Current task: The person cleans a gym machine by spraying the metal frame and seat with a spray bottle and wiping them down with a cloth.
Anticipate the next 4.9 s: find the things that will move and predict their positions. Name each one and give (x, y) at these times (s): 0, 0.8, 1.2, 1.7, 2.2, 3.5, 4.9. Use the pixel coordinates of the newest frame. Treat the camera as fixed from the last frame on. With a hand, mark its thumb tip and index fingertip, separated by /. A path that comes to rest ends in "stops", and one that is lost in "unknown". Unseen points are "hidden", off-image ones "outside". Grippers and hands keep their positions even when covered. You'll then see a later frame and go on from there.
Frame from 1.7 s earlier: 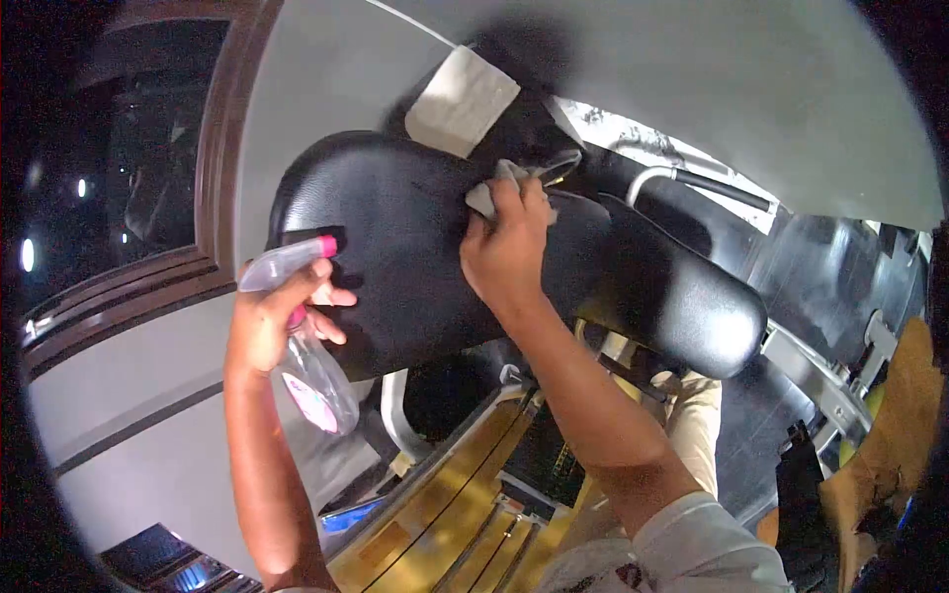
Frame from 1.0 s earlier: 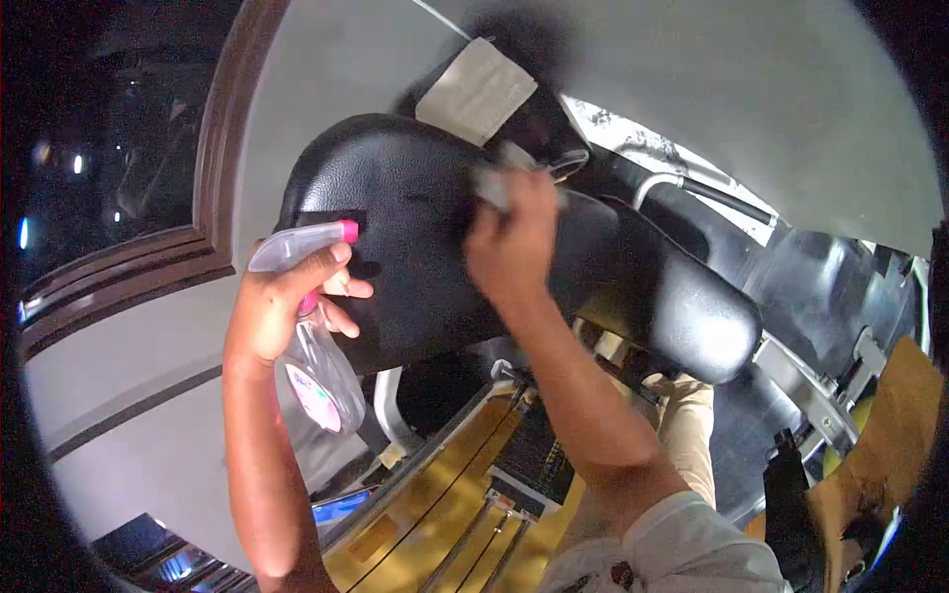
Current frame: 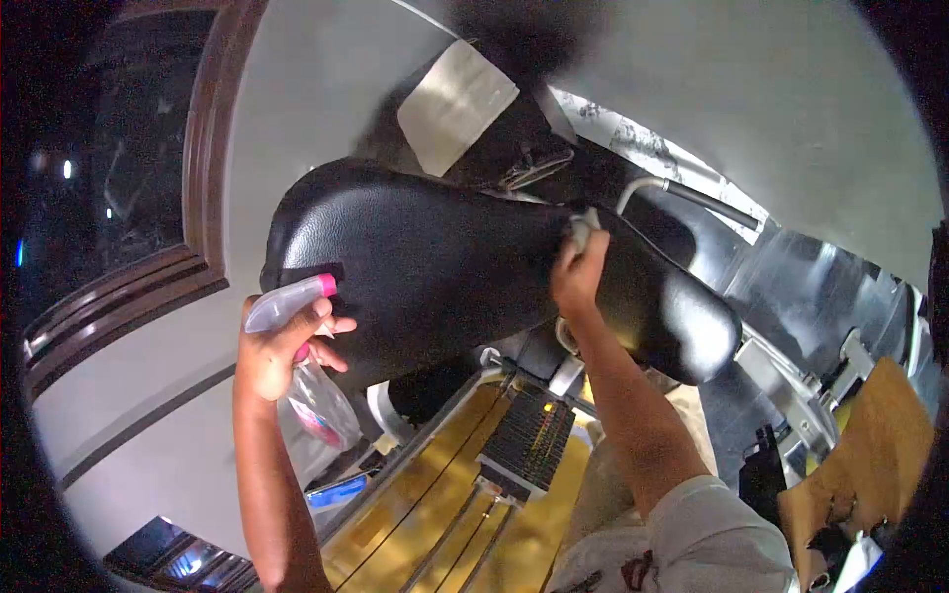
grey cleaning cloth: (583, 228) (583, 205) (487, 194) (412, 205) (563, 189) (602, 210) (576, 206)
right hand: (566, 239)/(573, 224) (568, 215)/(580, 195) (488, 226)/(496, 188) (404, 221)/(422, 187) (546, 184)/(552, 190) (597, 205)/(595, 202) (570, 177)/(564, 182)

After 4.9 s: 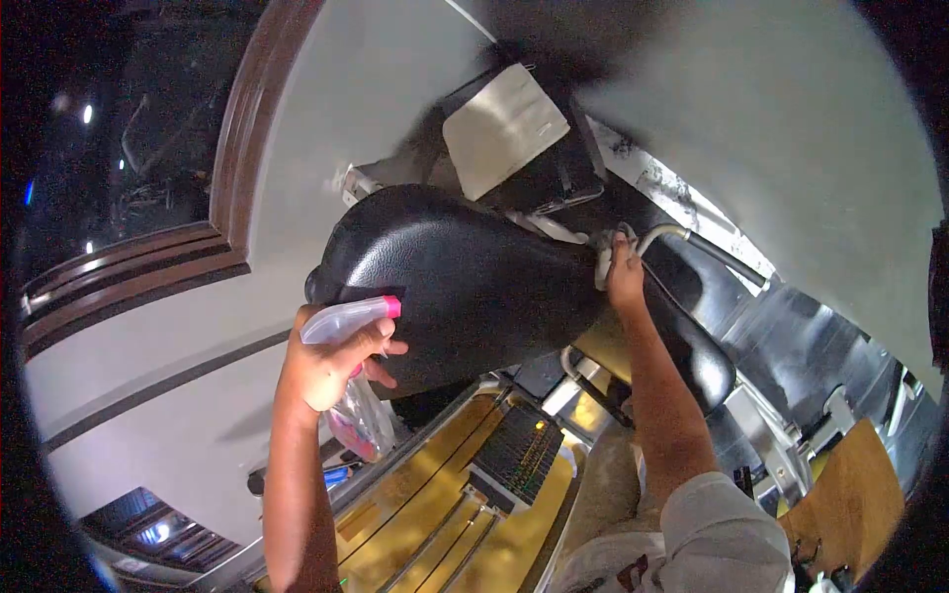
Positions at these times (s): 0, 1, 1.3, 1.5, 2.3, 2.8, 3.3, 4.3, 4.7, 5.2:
clear spray bottle with pink nozzle: (354, 384) (357, 382) (357, 382) (356, 380) (362, 386) (387, 385) (528, 407) (520, 434) (426, 437) (447, 465)
grey cleaning cloth: (611, 254) (473, 202) (610, 249) (623, 249) (621, 287) (614, 297) (660, 395) (483, 284) (604, 314) (493, 313)
left hand: (388, 323)/(390, 314) (389, 326)/(390, 314) (389, 325)/(390, 312) (387, 323)/(390, 313) (384, 323)/(387, 315) (404, 341)/(398, 318) (550, 393)/(538, 393) (535, 422)/(532, 423) (432, 420)/(437, 417) (451, 453)/(459, 449)
right hand: (612, 228)/(602, 228) (462, 215)/(478, 197) (597, 245)/(597, 238) (612, 242)/(610, 239) (604, 280)/(610, 276) (602, 314)/(618, 297) (664, 381)/(672, 367) (497, 305)/(502, 272) (604, 300)/(606, 289) (498, 320)/(477, 310)

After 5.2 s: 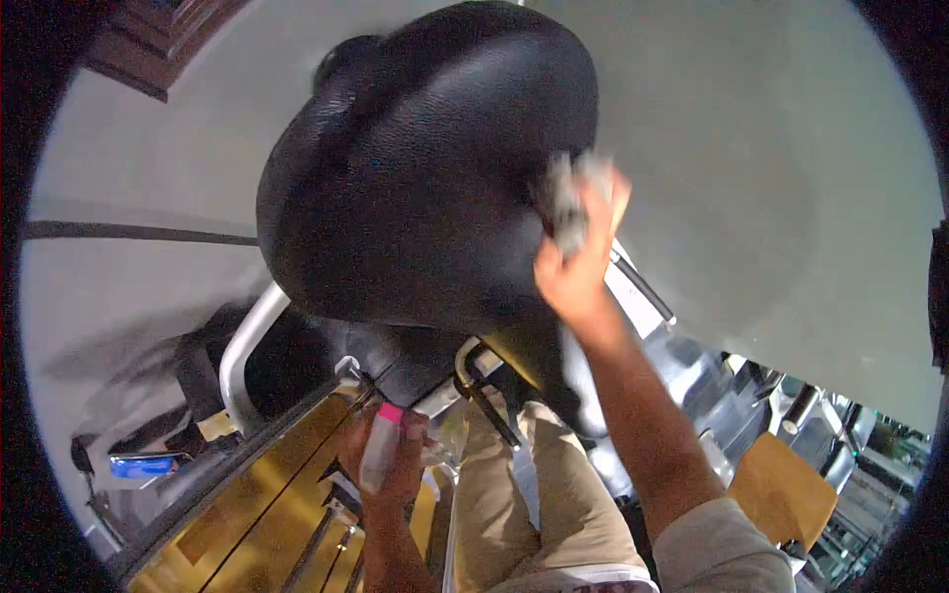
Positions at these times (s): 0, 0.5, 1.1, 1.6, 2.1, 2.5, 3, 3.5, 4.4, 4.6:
clear spray bottle with pink nozzle: (391, 446) (418, 478) (430, 506) (437, 507) (431, 491) (454, 483) (444, 487) (449, 491) (410, 493) (402, 490)
grey cleaning cloth: (572, 197) (592, 143) (555, 306) (346, 105) (556, 295) (393, 93) (531, 309) (261, 176) (342, 178) (384, 295)
left hand: (406, 425)/(409, 421) (430, 457)/(428, 455) (442, 490)/(443, 488) (452, 493)/(450, 491) (446, 477)/(445, 476) (467, 467)/(469, 462) (458, 475)/(458, 471) (464, 480)/(459, 468) (419, 477)/(418, 473) (408, 474)/(407, 470)
right hand: (556, 216)/(572, 179) (566, 158)/(604, 120) (544, 303)/(562, 289) (414, 136)/(357, 84) (551, 298)/(565, 279) (421, 118)/(406, 34) (546, 324)/(532, 302) (311, 211)/(242, 164) (381, 208)/(323, 158) (400, 335)/(358, 328)

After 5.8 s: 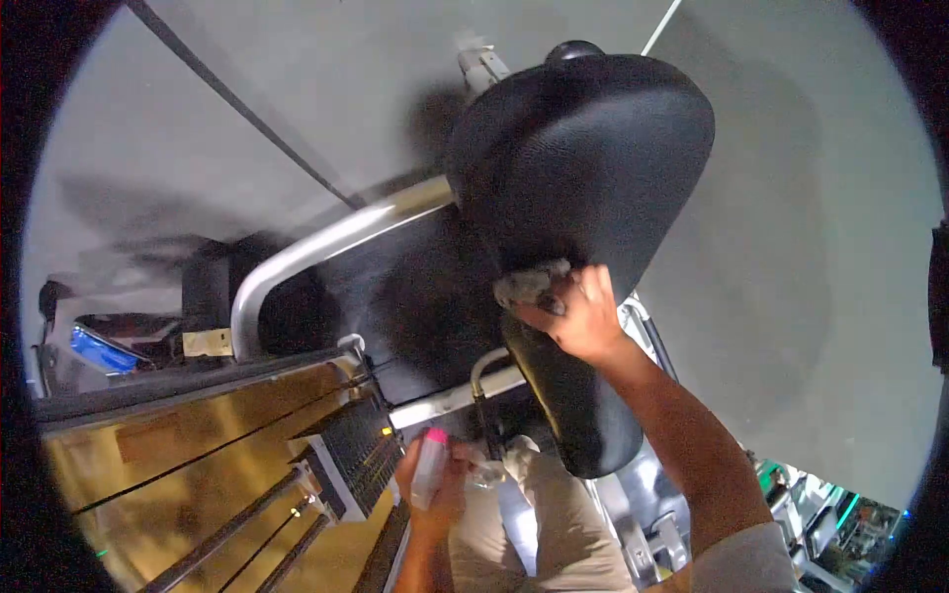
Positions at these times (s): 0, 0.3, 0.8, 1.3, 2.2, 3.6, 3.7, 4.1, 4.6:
clear spray bottle with pink nozzle: (442, 470) (417, 472) (364, 486) (398, 487) (400, 490) (392, 486) (401, 484) (394, 480) (430, 478)
grey cleaning cloth: (534, 285) (587, 145) (499, 320) (549, 298) (533, 343) (550, 172) (613, 113) (547, 351) (667, 173)
left hand: (454, 450)/(452, 446) (433, 458)/(432, 454) (375, 467)/(376, 463) (406, 472)/(405, 466) (412, 474)/(411, 471) (404, 467)/(403, 464) (414, 467)/(412, 463) (410, 465)/(407, 459) (444, 458)/(442, 457)
right hand: (537, 313)/(522, 306) (601, 192)/(598, 131) (529, 325)/(504, 311) (549, 323)/(526, 311) (543, 363)/(528, 356) (588, 216)/(541, 175) (607, 173)/(588, 106) (545, 369)/(537, 344) (632, 160)/(649, 119)

